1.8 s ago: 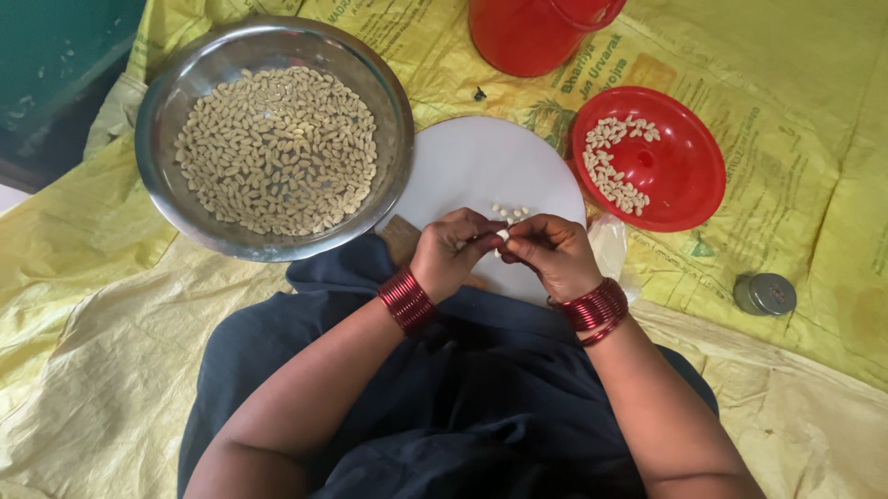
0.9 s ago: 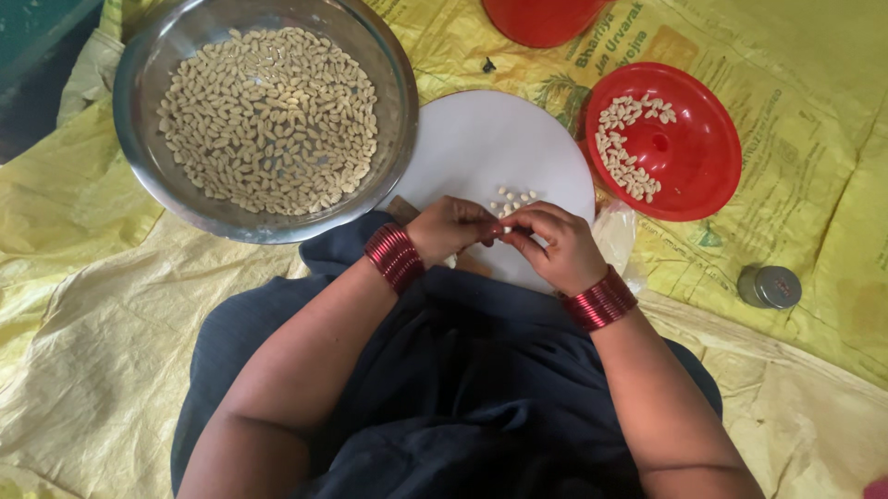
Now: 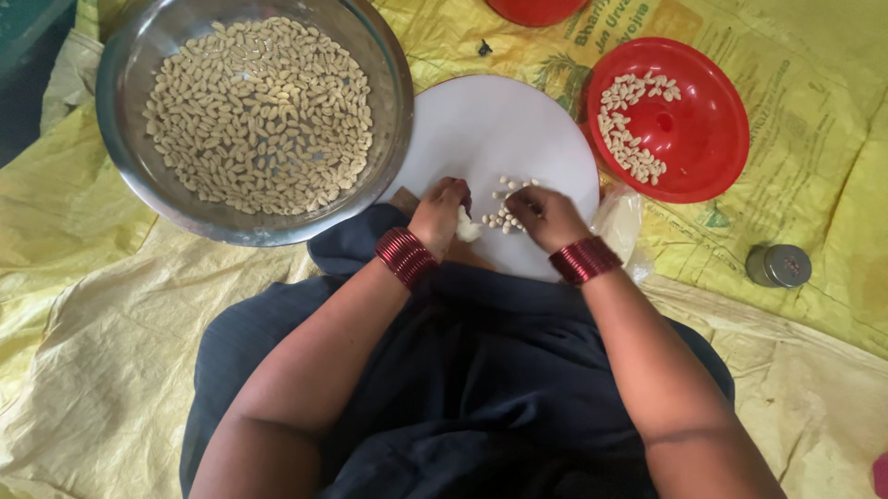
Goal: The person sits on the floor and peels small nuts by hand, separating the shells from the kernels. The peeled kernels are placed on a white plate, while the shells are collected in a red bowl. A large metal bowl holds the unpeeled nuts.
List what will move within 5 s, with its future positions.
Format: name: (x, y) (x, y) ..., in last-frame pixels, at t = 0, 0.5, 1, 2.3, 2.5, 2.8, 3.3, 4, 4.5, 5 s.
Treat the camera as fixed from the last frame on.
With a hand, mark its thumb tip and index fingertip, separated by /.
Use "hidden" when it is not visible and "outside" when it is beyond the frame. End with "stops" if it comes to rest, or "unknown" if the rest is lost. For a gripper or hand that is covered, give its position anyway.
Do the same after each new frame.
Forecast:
white dough lump: (468, 227) (462, 216) (462, 214) hidden hidden (461, 261) (455, 246) (447, 228) (468, 214) (471, 209)
small white dough pellet: hidden hidden (487, 208) (501, 204) (500, 202) (505, 210) (502, 218) hidden hidden hidden
left hand: (460, 181)/(470, 197) (447, 173)/(458, 182) (445, 163)/(454, 177) (493, 214)/(495, 201) (491, 209)/(495, 193) (497, 218)/(503, 221) (490, 217)/(490, 219) (449, 195)/(461, 197) (469, 213)/(469, 195) (475, 211)/(474, 198)
right hand: (511, 209)/(510, 203) (474, 227)/(476, 217) (491, 212)/(497, 206) (511, 210)/(509, 198) (514, 209)/(511, 196) (507, 216)/(514, 198) (498, 224)/(501, 191) (544, 199)/(543, 188) (506, 196)/(504, 197) (493, 203)/(496, 202)

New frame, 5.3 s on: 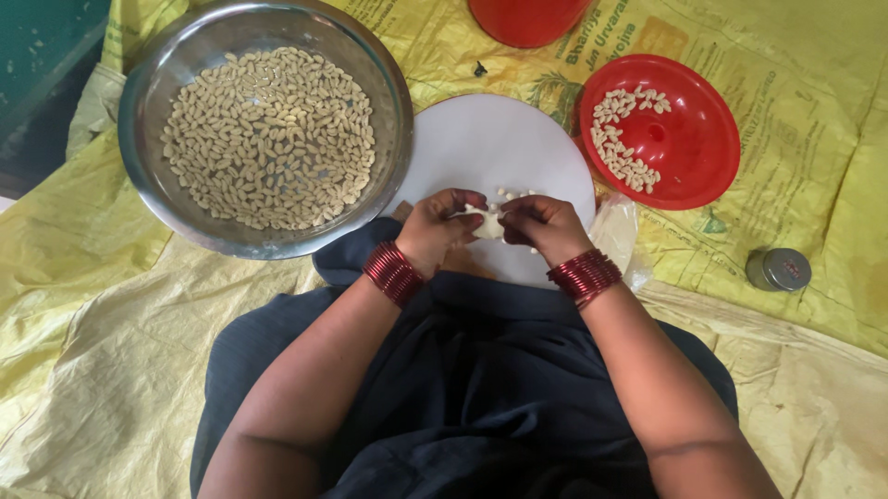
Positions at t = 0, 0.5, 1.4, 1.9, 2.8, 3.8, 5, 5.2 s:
white dough lump: (484, 223) (483, 221) (465, 255) (464, 258) (462, 265) (452, 267) stops
small white dough pellet: hidden hidden (495, 213) (500, 210) (499, 220) (494, 231) (502, 234) (501, 225)
left hand: (478, 218)/(483, 205) (483, 221)/(481, 207) (492, 220)/(497, 209) (489, 220)/(497, 202) (491, 212)/(496, 230) (491, 237)/(484, 239) (496, 232)/(491, 238) (491, 223)/(497, 234)
right hand: (511, 216)/(504, 211) (501, 224)/(497, 218) (503, 217)/(502, 210) (513, 216)/(508, 203) (494, 229)/(496, 213) (496, 247)/(496, 226) (501, 241)/(498, 227) (503, 230)/(504, 216)

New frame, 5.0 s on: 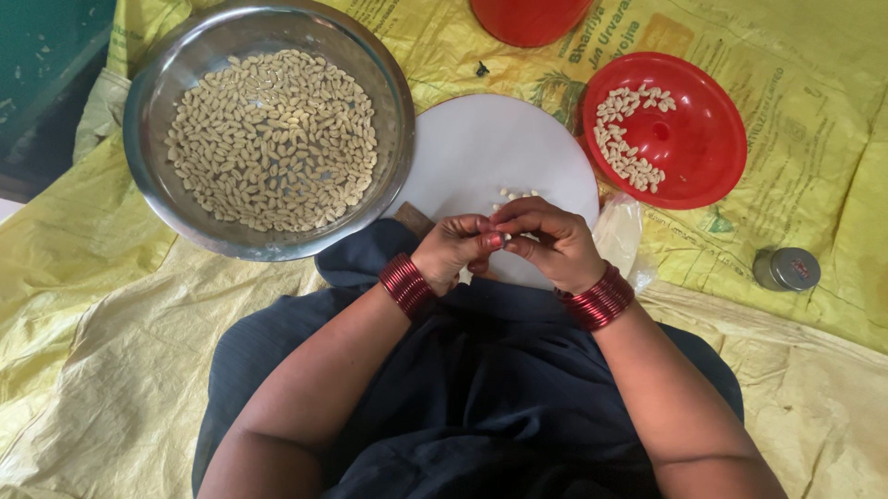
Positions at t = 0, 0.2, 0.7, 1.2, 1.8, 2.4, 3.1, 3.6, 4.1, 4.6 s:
white dough lump: (463, 276) (459, 271) (460, 271) (457, 271) (464, 263) (486, 238) (487, 226) (475, 246) hidden hidden
left hand: (500, 235)/(495, 242) (495, 226)/(502, 237) (491, 217)/(495, 238) (496, 228)/(500, 237) (485, 210)/(500, 232) (483, 241)/(491, 218) (495, 236)/(494, 224) (486, 223)/(490, 221) (494, 229)/(495, 217) (503, 234)/(508, 226)
right hand: (505, 244)/(501, 230) (507, 233)/(508, 220) (505, 228)/(503, 208) (503, 239)/(502, 218) (504, 243)/(513, 223) (545, 236)/(546, 222) (509, 222)/(509, 218) (506, 226)/(509, 216) (508, 225)/(506, 212) (517, 228)/(519, 220)

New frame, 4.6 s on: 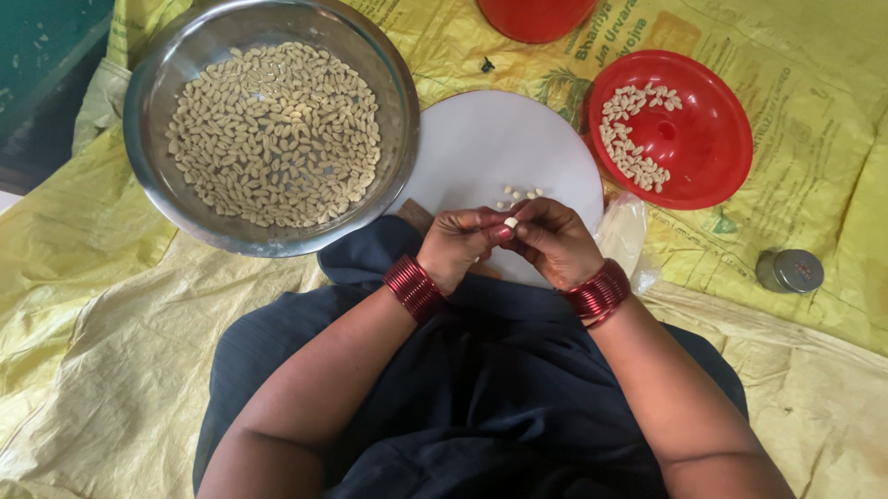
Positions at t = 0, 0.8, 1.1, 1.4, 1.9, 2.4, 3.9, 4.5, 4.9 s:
white dough lump: hidden hidden hidden hidden (459, 244) (476, 234) hidden hidden (478, 258)
small white dough pellet: (511, 222) (531, 213) (576, 182) hidden hidden hidden hidden hidden hidden
left hand: (507, 233)/(512, 224) (489, 217)/(495, 224) (487, 208)/(494, 221) (491, 228)/(496, 216) (481, 220)/(492, 213) (469, 212)/(489, 206) (496, 220)/(501, 209) (498, 219)/(500, 203) (508, 235)/(517, 231)
right hand: (522, 227)/(524, 218) (528, 218)/(534, 201) (582, 178)/(572, 182) (552, 231)/(557, 220) (554, 247)/(561, 243) (492, 235)/(490, 231) (515, 221)/(511, 206) (513, 219)/(511, 204) (519, 235)/(527, 217)

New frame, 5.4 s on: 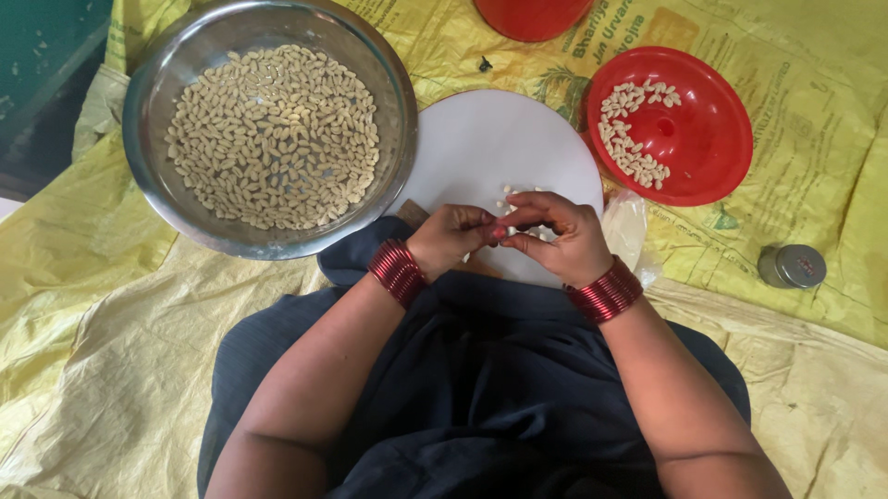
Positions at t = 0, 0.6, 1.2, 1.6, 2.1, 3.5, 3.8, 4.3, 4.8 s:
white dough lump: (466, 258) (460, 232) (490, 220) (492, 241) (501, 280) hidden hidden hidden hidden
small white dough pellet: (509, 231) (564, 195) hidden hidden hidden hidden hidden hidden hidden
small white dough pellet: hidden hidden hidden hidden (507, 210) (508, 217) (512, 222) (504, 230) hidden
left hand: (502, 230)/(506, 238) (459, 202)/(471, 213) (490, 224)/(493, 209) (496, 233)/(493, 228) (498, 274)/(504, 269) (498, 222)/(503, 225) (498, 227)/(503, 229) (492, 234)/(492, 234) (474, 217)/(485, 224)
right hand: (506, 241)/(507, 198) (561, 194)/(560, 198) (510, 217)/(503, 216) (506, 219)/(504, 214) (510, 211)/(511, 206) (507, 231)/(513, 215) (510, 228)/(524, 197) (508, 235)/(515, 214) (559, 208)/(563, 205)

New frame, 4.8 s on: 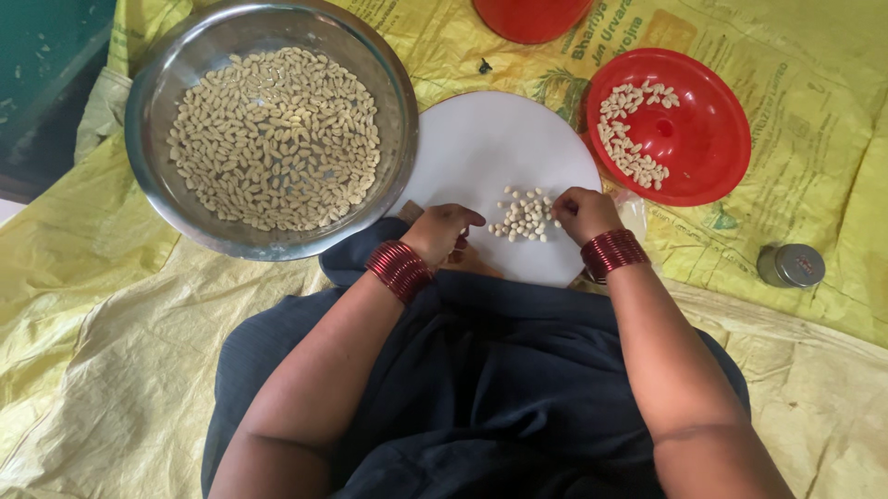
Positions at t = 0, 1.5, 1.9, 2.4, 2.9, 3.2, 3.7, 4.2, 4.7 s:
small white dough pellet: hidden (495, 228) (506, 217) (503, 216) (501, 209) (507, 215) (510, 220) (504, 229) hidden
left hand: (470, 219)/(481, 226) (486, 235)/(487, 254) (494, 273)/(501, 284) (493, 218)/(496, 211) (490, 220)/(496, 204) (496, 221)/(501, 209) (501, 224)/(506, 240) (491, 231)/(492, 232) (471, 201)/(482, 219)
right hand: (555, 209)/(558, 206) (500, 232)/(496, 222) (509, 216)/(507, 206) (509, 227)/(506, 215) (510, 217)/(509, 204) (523, 218)/(519, 200) (509, 229)/(508, 208) (495, 237)/(496, 217) (570, 174)/(558, 189)

